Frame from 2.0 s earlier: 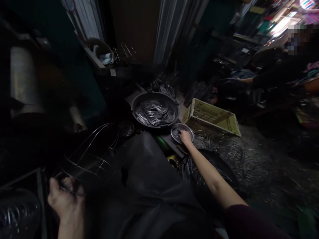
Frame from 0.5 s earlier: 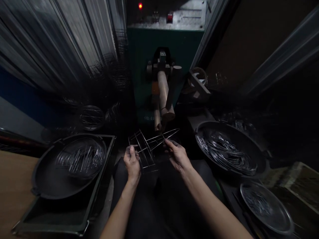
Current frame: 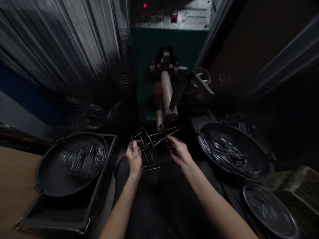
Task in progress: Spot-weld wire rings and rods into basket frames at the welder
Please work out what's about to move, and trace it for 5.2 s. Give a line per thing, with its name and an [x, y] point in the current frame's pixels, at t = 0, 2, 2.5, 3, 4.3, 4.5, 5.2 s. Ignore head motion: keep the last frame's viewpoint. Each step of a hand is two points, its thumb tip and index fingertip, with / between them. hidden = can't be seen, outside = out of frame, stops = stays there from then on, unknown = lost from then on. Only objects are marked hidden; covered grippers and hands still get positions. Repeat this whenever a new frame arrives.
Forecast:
round wire basket frame: hidden hidden [79, 158] [106, 158] hidden hidden [173, 179]
curved wire handle: hidden hidden hidden hidden hidden [289, 143] [185, 146]

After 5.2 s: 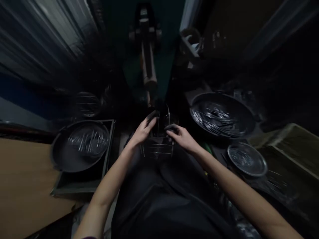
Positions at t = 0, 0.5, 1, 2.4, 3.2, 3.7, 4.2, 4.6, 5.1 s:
round wire basket frame: [158, 143] [156, 137] [154, 120] [153, 120] [153, 120] [153, 120] [150, 119] [147, 119] [147, 119]
curved wire handle: [168, 116] [158, 113] [153, 107] [161, 105] [161, 105] [161, 105] hidden hidden hidden
curved wire handle: hidden hidden hidden hidden [224, 102] [175, 98] [155, 107] [151, 108] [152, 110]
left hand: [157, 123]/[157, 115] [152, 140]/[143, 127] [152, 125]/[140, 108] [135, 126]/[124, 116] [214, 118]/[217, 125] [154, 121]/[145, 104] [141, 118]/[131, 105] [139, 116]/[127, 104] [138, 116]/[127, 103]
right hand: [165, 131]/[164, 130] [154, 114]/[155, 114] [148, 100]/[153, 100] [211, 110]/[209, 107] [233, 85]/[227, 96] [175, 116]/[172, 117] [152, 95]/[154, 96] [147, 94]/[153, 97] [147, 96]/[152, 97]

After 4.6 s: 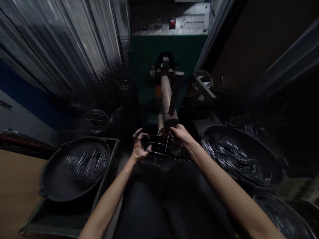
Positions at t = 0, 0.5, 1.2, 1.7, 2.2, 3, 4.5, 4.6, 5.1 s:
round wire basket frame: [161, 150] [161, 149] [185, 204] [179, 207] [176, 198] [163, 198] [167, 155] [167, 153] [165, 145]
left hand: [152, 145]/[142, 130] [150, 144]/[141, 129] [169, 211]/[181, 209] [167, 173]/[171, 167] [169, 175]/[170, 183] [170, 163]/[166, 164] [165, 157]/[160, 146] [164, 155]/[158, 142] [163, 147]/[157, 132]
right hand: [165, 125]/[170, 127] [164, 126]/[169, 127] [187, 172]/[187, 161] [171, 158]/[163, 154] [173, 149]/[163, 140] [169, 188]/[167, 187] [167, 132]/[172, 134] [166, 130]/[171, 131] [165, 125]/[170, 126]

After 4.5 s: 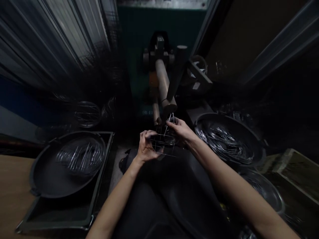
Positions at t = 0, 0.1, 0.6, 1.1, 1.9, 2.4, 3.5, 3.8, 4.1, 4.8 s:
round wire basket frame: [165, 144] [164, 142] [162, 134] [164, 135] [157, 138] [168, 145] outside outside outside outside
left hand: [163, 146]/[157, 135] [162, 144]/[155, 132] [161, 136]/[154, 121] [159, 135]/[149, 121] [153, 133]/[145, 124] [154, 155]/[155, 135] [149, 165]/[158, 154] [153, 168]/[159, 158] [154, 168]/[160, 158] [166, 173]/[170, 164]
right hand: [164, 121]/[169, 123] [163, 119]/[168, 120] [161, 114]/[167, 115] [167, 110]/[170, 113] [160, 109]/[164, 112] [177, 113]/[177, 118] [201, 172]/[190, 172] [196, 178]/[197, 180] [198, 179]/[198, 182] [210, 193]/[205, 187]

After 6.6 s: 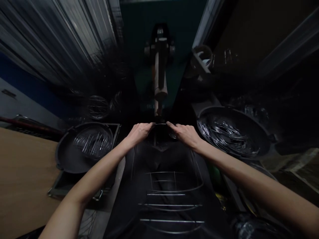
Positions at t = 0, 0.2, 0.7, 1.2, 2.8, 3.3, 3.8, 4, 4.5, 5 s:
round wire basket frame: [169, 198] [166, 187] [164, 183] [165, 180] [196, 138] [180, 136] [167, 135] [154, 133] [149, 131] [145, 128]
short metal rod: hidden hidden hidden hidden hidden hidden hidden hidden [170, 122] [161, 119]
left hand: [151, 128]/[155, 125] [149, 121]/[153, 119] [149, 119]/[154, 116] [148, 118]/[150, 118] unknown
right hand: [177, 130]/[167, 121] [176, 123]/[167, 115] [175, 122]/[166, 113] [172, 120]/[165, 115] [209, 124]/[204, 121] [261, 171]/[263, 170] [259, 179]/[252, 178] [258, 179]/[249, 181] [170, 123]/[170, 125] [162, 121]/[163, 122]

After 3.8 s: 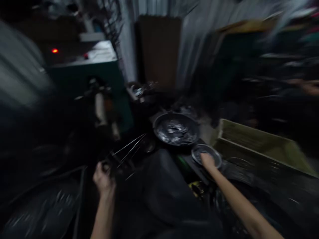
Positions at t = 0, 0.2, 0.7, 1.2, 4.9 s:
round wire basket frame: [125, 158] [112, 162] [108, 162] [103, 161] [112, 178]
short metal rod: hidden hidden [124, 146] [115, 146] hidden
left hand: [106, 152]/[110, 152] [91, 166]/[98, 165] [89, 167]/[96, 167] [87, 166]/[94, 167] [89, 189]/[92, 203]
right hand: [201, 157]/[198, 158] [200, 157]/[198, 161] [123, 147]/[126, 148] [114, 148]/[118, 148] [157, 206]/[153, 198]

